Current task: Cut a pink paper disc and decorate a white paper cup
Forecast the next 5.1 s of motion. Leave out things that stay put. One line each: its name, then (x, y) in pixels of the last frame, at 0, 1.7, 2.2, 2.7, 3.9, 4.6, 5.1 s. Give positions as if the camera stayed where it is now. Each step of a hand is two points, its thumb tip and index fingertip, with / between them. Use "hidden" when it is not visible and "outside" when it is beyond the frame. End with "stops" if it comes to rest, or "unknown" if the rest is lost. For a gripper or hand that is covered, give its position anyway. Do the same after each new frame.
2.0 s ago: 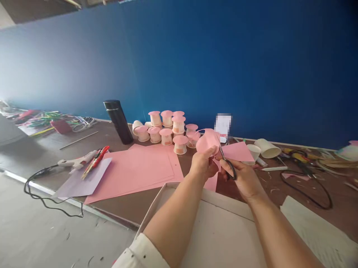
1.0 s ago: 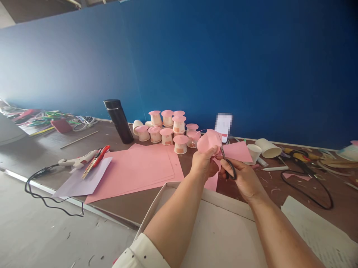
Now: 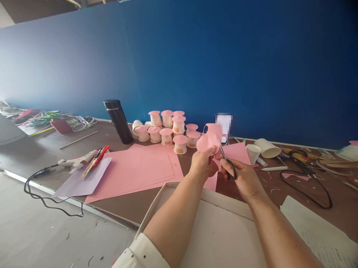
right hand: (222, 160)/(219, 167) (218, 161)/(213, 161) (220, 160)/(220, 170) (220, 161)/(220, 170) (220, 161)/(214, 163) (222, 160)/(219, 168) (222, 160)/(219, 167)

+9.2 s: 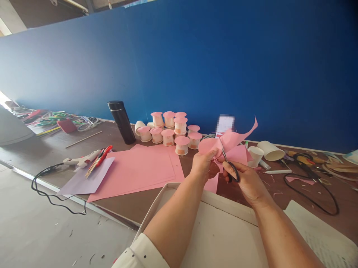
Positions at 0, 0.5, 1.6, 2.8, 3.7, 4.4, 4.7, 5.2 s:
right hand: (224, 163)/(219, 167) (225, 162)/(223, 171) (226, 163)/(225, 172) (224, 163)/(220, 165) (225, 163)/(222, 170) (224, 163)/(220, 169) (224, 163)/(219, 163) (222, 164)/(217, 163)

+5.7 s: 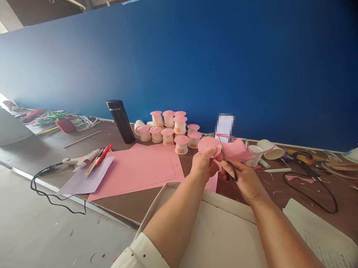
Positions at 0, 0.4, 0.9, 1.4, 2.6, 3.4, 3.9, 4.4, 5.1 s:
right hand: (222, 162)/(220, 169) (223, 161)/(220, 169) (223, 162)/(221, 170) (223, 162)/(219, 166) (223, 162)/(222, 171) (223, 161)/(218, 164) (223, 161)/(219, 164) (224, 161)/(220, 167) (224, 161)/(219, 161)

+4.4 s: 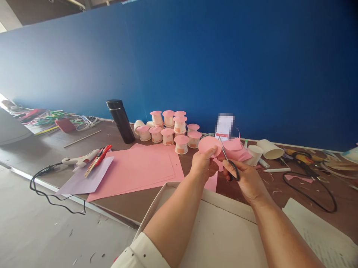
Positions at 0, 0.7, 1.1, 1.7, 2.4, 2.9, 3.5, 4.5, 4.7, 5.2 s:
right hand: (224, 161)/(220, 167) (224, 161)/(219, 161) (223, 162)/(218, 159) (224, 161)/(219, 164) (224, 162)/(218, 160) (223, 162)/(218, 160) (224, 163)/(219, 164) (224, 162)/(218, 164) (224, 162)/(218, 163) (224, 162)/(218, 160)

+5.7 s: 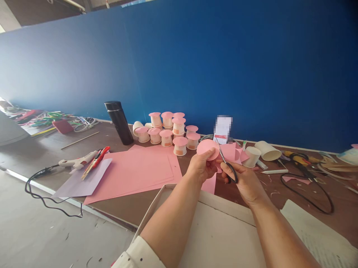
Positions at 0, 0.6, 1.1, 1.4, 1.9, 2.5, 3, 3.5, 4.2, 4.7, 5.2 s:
black-handled scissors: (227, 165) (227, 164) (227, 165) (227, 165) (227, 165) (227, 164) (227, 164) (228, 165) (229, 162) (230, 153) hidden
pink paper disc piece: (208, 149) (208, 149) (208, 149) (207, 149) (208, 149) (208, 149) (208, 150) (208, 150) (207, 150) (212, 148) (217, 142)
left hand: (214, 148)/(213, 150) (213, 148)/(212, 149) (213, 148)/(211, 150) (213, 148)/(210, 149) (213, 148)/(212, 150) (213, 149)/(212, 149) (214, 149)/(212, 150) (213, 149)/(211, 150) (213, 148)/(210, 149) (214, 151)/(211, 150) (220, 144)/(216, 142)
right hand: (222, 163)/(216, 164) (222, 165)/(217, 165) (221, 164)/(217, 165) (222, 164)/(217, 165) (221, 165)/(217, 169) (222, 165)/(219, 168) (222, 164)/(218, 166) (222, 164)/(218, 166) (223, 162)/(220, 162) (222, 152)/(226, 147) unknown

